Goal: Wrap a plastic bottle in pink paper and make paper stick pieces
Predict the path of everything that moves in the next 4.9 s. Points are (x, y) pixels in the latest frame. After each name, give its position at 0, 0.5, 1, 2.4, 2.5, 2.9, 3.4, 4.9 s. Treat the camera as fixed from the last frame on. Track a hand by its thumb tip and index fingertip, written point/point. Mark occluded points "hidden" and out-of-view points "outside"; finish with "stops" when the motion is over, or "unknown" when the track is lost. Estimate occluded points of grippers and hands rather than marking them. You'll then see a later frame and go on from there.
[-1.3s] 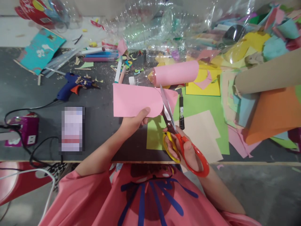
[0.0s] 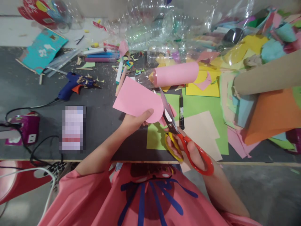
red and yellow scissors: (175, 131) (176, 132) (177, 132) (220, 108) (222, 107) (221, 103) (223, 106) (223, 106)
rounded pink paper cutout: (139, 101) (138, 98) (138, 95) (135, 90) (137, 90) (135, 87) (135, 87) (158, 111)
pink paper offcut: (169, 112) (164, 114) (160, 116) (163, 102) (163, 102) (163, 102) (159, 105) hidden
left hand: (158, 109)/(146, 117) (154, 108)/(145, 113) (151, 107)/(145, 108) (146, 99)/(145, 103) (147, 100)/(145, 104) (144, 98)/(143, 101) (144, 97)/(142, 102) (163, 113)/(155, 118)

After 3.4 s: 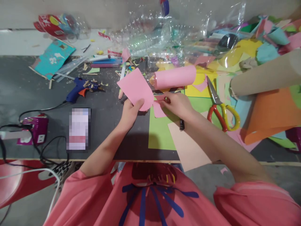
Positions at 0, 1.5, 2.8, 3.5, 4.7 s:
rounded pink paper cutout: (136, 89) (158, 111) (158, 105) (156, 107) (157, 112)
left hand: (145, 99)/(143, 104) (163, 113)/(156, 119) (159, 111)/(156, 104) (156, 110)/(157, 109) (154, 109)/(155, 108)
right hand: (160, 102)/(163, 103) (170, 101)/(166, 104) (161, 111)/(162, 103) (161, 111)/(159, 108) (166, 109)/(162, 111)

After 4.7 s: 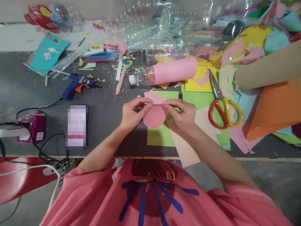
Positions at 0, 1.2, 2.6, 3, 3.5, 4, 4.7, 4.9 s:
red and yellow scissors: (221, 99) (221, 99) (221, 99) (220, 99) (219, 100) (237, 108) (214, 111) (210, 113)
rounded pink paper cutout: (155, 108) (159, 101) (157, 102) (154, 101) (155, 100) (153, 99) (155, 100) (158, 101)
left hand: (152, 105)/(153, 104) (153, 104)/(151, 97) (155, 108)/(157, 100) (151, 107)/(154, 96) (152, 105)/(155, 97) (152, 106)/(153, 95) (153, 109)/(156, 97) (154, 111)/(159, 100)
right hand: (164, 105)/(160, 107) (160, 105)/(156, 103) (162, 104)/(160, 98) (222, 109)/(221, 102) (214, 106)/(219, 99) (225, 122)/(225, 114) (210, 123)/(210, 110) (203, 125)/(203, 113)

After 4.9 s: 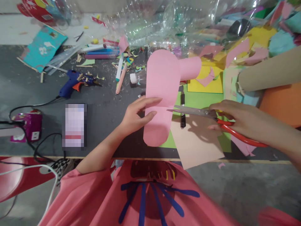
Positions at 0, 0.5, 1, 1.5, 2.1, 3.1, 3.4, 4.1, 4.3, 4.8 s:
red and yellow scissors: (214, 116) (208, 115) (208, 115) (208, 115) (209, 115) (204, 117) stops
rounded pink paper cutout: (161, 102) (162, 103) (164, 101) (163, 103) (162, 102) (164, 103) (163, 105) (169, 102) stops
right hand: (206, 127)/(206, 114) (199, 127)/(198, 114) (200, 126)/(199, 115) (201, 127)/(199, 115) (204, 125)/(200, 113) (197, 126)/(196, 116) (199, 127)/(196, 115) (194, 123)/(194, 114) (193, 123)/(194, 114) (194, 125)/(194, 117)

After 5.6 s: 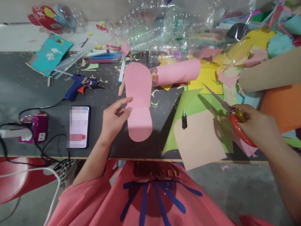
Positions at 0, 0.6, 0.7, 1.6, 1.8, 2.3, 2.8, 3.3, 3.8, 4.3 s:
red and yellow scissors: (231, 112) (221, 112) stops
rounded pink paper cutout: (139, 104) (144, 115) (144, 113) (139, 112) (140, 110) (142, 111) (135, 112) (134, 111) (124, 112) (125, 116)
black pen: (184, 118) (184, 118) (184, 118) (146, 110) (139, 113) (132, 113) (137, 110) (142, 106) (136, 111) (125, 117)
left hand: (131, 109)/(132, 99) (136, 115)/(139, 111) (135, 114)/(138, 108) (127, 109)/(131, 104) (127, 109)/(130, 103) (142, 121)/(145, 109) (124, 121)/(130, 111) (142, 115)/(148, 108) (137, 123)/(140, 109) (125, 115)/(123, 116)
right hand: (222, 114)/(226, 111) (217, 115)/(219, 110) (200, 117)/(199, 110) (147, 121)/(141, 117) (138, 121)/(133, 118) (163, 125)/(154, 119) (166, 124)/(161, 115) stops

